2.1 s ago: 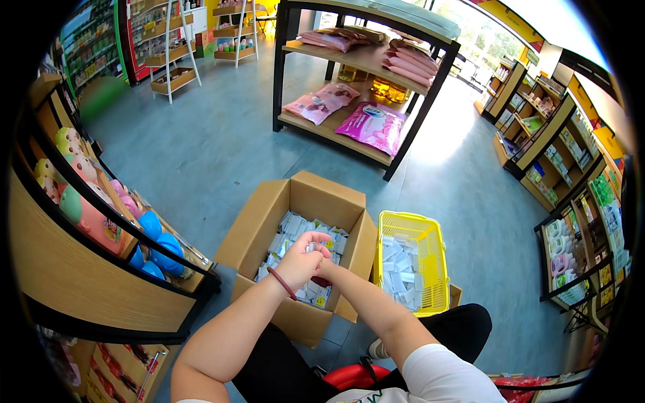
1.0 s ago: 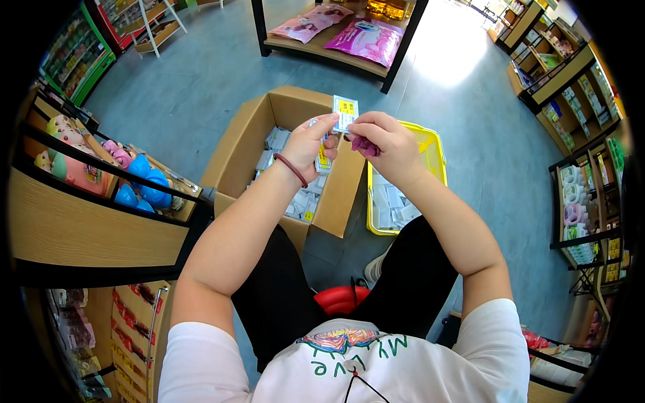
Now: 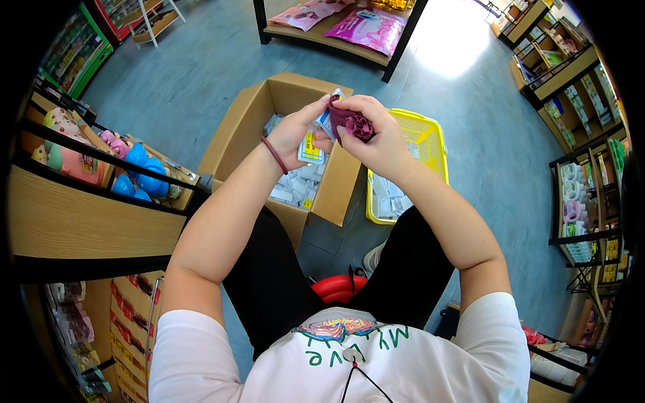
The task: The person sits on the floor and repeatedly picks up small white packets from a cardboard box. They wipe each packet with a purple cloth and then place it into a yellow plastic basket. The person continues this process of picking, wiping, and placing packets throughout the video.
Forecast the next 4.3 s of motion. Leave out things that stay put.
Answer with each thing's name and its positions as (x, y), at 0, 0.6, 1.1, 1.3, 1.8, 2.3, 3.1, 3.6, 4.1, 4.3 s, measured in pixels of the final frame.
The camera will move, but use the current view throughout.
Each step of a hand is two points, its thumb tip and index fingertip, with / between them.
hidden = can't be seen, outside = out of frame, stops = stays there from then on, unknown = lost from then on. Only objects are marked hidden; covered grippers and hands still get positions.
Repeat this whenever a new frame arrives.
purple cloth: (352, 123) (363, 106) (344, 132) (367, 102) (388, 110) (341, 142) (359, 124) (356, 119) (370, 124) (374, 131)
white plastic price tag holder: (330, 114) (333, 118) (329, 117) (331, 119) (347, 104) (342, 106) (338, 112) (333, 108) (339, 101) (341, 99)
stack of paper price labels: (311, 147) (312, 151) (306, 154) (306, 151) (295, 116) (304, 124) (300, 118) (297, 118) (293, 116) (302, 145)
left hand: (321, 97)/(338, 110) (323, 95)/(341, 110) (320, 97)/(337, 117) (322, 94)/(339, 115) (316, 97)/(321, 113) (324, 106)/(327, 119) (321, 109)/(324, 113) (319, 107)/(320, 116) (316, 102)/(314, 105) (323, 105)/(321, 105)
right hand: (345, 134)/(340, 106) (361, 118)/(350, 98) (342, 139)/(331, 123) (366, 107)/(360, 89) (364, 106)/(370, 100) (346, 148)/(336, 131) (361, 126)/(352, 110) (341, 130)/(347, 105) (352, 115)/(353, 103) (356, 108)/(357, 105)

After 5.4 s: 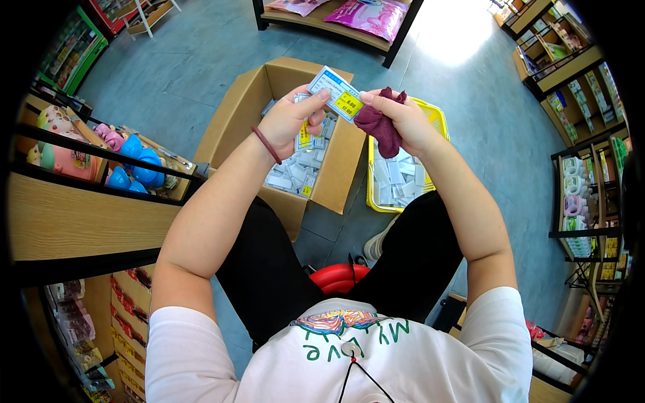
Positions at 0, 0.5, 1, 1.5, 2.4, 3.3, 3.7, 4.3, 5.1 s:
purple cloth: (380, 124) (381, 125) (372, 126) (370, 138) (350, 155) (348, 154) (339, 168) (364, 141) (442, 185)
white plastic price tag holder: (336, 94) (331, 89) (322, 84) (288, 67) (301, 82) (315, 89) (324, 93) (321, 90) (423, 169)
stack of paper price labels: (303, 129) (304, 127) (307, 126) (283, 114) (294, 120) (306, 125) (312, 127) (303, 120) (274, 139)
blue and yellow paper price label: (338, 96) (339, 97) (336, 97) (329, 112) (308, 127) (308, 129) hidden hidden hidden
left hand: (328, 91)/(328, 95) (324, 87)/(326, 93) (324, 87)/(324, 89) (280, 65)/(281, 72) (295, 80)/(303, 81) (311, 88)/(315, 87) (321, 91)/(324, 91) (318, 89)/(317, 90) (289, 145)/(298, 127)
right hand: (367, 93)/(360, 101) (368, 98)/(362, 104) (359, 103)/(357, 111) (355, 119)/(351, 122) (332, 131)/(327, 136) (324, 137)/(327, 145) (315, 161)/(309, 158) (346, 117)/(339, 118) (430, 172)/(433, 175)

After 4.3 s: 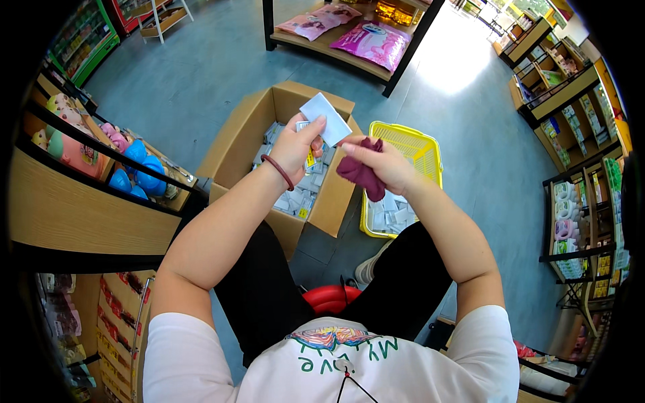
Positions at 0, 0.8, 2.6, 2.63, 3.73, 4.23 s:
purple cloth: (362, 169) (432, 212) (321, 190) (320, 190) (380, 155) (382, 150)
white plastic price tag holder: (326, 119) (415, 197) hidden hidden hidden hidden
stack of paper price labels: (307, 146) (278, 161) hidden hidden (314, 148) (324, 132)
left hand: (323, 118)/(322, 119) (292, 168)/(301, 152) (294, 283)/(309, 281) (294, 281)/(308, 279) (337, 120)/(342, 131) (342, 120)/(346, 125)
right hand: (347, 146)/(341, 146) (422, 200)/(425, 203) (300, 206)/(300, 204) (300, 206)/(300, 205) (375, 131)/(369, 131) (380, 124)/(374, 128)

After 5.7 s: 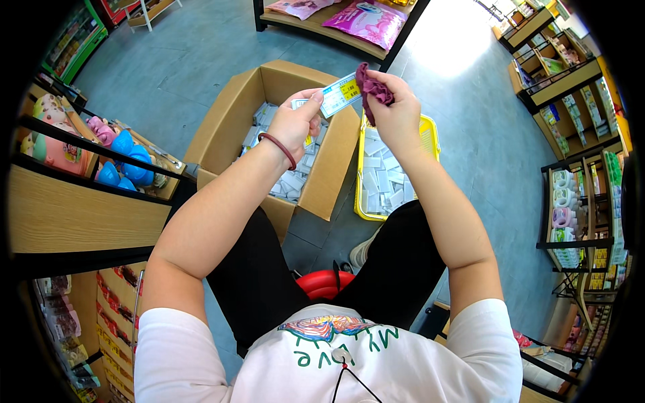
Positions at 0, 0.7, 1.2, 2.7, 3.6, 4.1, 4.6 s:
purple cloth: (373, 92) (369, 108) (341, 131) (357, 131) (369, 131) (366, 133) (364, 134)
white plastic price tag holder: (340, 95) (333, 96) (339, 94) (335, 97) (330, 98) (328, 100) (316, 94)
left hand: (321, 93)/(326, 93) (318, 92)/(321, 103) (319, 95)/(322, 104) (323, 101)/(323, 101) (314, 91)/(316, 96) (319, 95)/(324, 108) (327, 102)/(327, 107)
right hand: (370, 95)/(372, 75) (351, 110)/(352, 95) (341, 134)/(329, 114) (345, 106)/(340, 110) (356, 98)/(351, 107) (354, 101)/(349, 112) (351, 104)/(347, 114)

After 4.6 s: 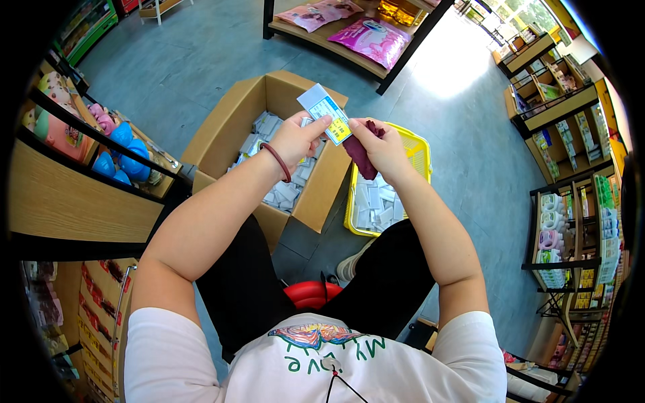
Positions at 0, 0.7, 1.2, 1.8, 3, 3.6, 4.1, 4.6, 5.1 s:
purple cloth: (363, 151) (359, 168) (347, 173) (342, 170) (361, 168) (420, 208) (427, 221) (366, 176) (299, 167)
white plastic price tag holder: (321, 109) (291, 87) (305, 93) (311, 97) (329, 130) (397, 187) hidden hidden hidden
stack of paper price labels: (306, 129) (291, 128) (298, 136) (307, 136) (311, 138) (284, 169) (291, 196) (284, 207) (275, 219)
blue and yellow paper price label: (331, 120) (325, 140) (315, 143) (312, 139) hidden hidden hidden hidden hidden
left hand: (331, 118)/(330, 122) (293, 88)/(302, 95) (307, 96)/(318, 102) (314, 99)/(323, 105) (333, 134)/(331, 142) (285, 175)/(291, 173) (291, 201)/(302, 195) (316, 243)/(326, 243) (287, 262)/(294, 259)
right hand: (353, 121)/(348, 130) (345, 145)/(340, 148) (332, 150)/(331, 155) (327, 140)/(327, 149) (348, 141)/(344, 143) (407, 194)/(411, 195) (417, 215)/(420, 212) (356, 170)/(354, 160) (289, 151)/(297, 149)

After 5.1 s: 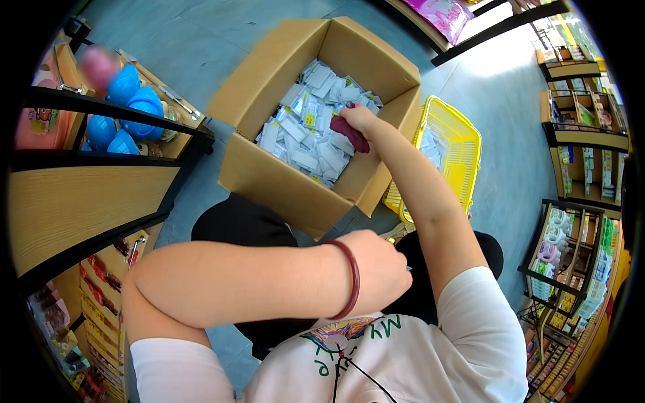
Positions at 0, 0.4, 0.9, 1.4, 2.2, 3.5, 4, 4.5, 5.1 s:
purple cloth: (350, 133) (353, 122) (366, 135) (319, 146) (479, 210) (481, 124) (486, 148) (460, 144) (453, 153)
white plastic price tag holder: hidden hidden (339, 113) (306, 129) (448, 178) (467, 102) (460, 96) (460, 106) (454, 104)
stack of paper price labels: (359, 231) (353, 247) (354, 229) (371, 197) (400, 141) (427, 110) (406, 94) (416, 137) (410, 105)
left hand: (375, 289)/(378, 281) (344, 291)/(353, 275) (345, 278)/(350, 264) (349, 255)/(352, 242) (429, 162)/(426, 144) (457, 114)/(449, 100) (439, 96)/(430, 82) (453, 102)/(447, 105) (441, 108)/(436, 101)
right hand: (342, 114)/(349, 111) (348, 112)/(368, 100) (337, 125)/(339, 127) (320, 148)/(321, 142) (484, 183)/(455, 161) (476, 130)/(486, 109) (493, 122)/(484, 108) (460, 144)/(467, 129) (452, 153)/(458, 135)

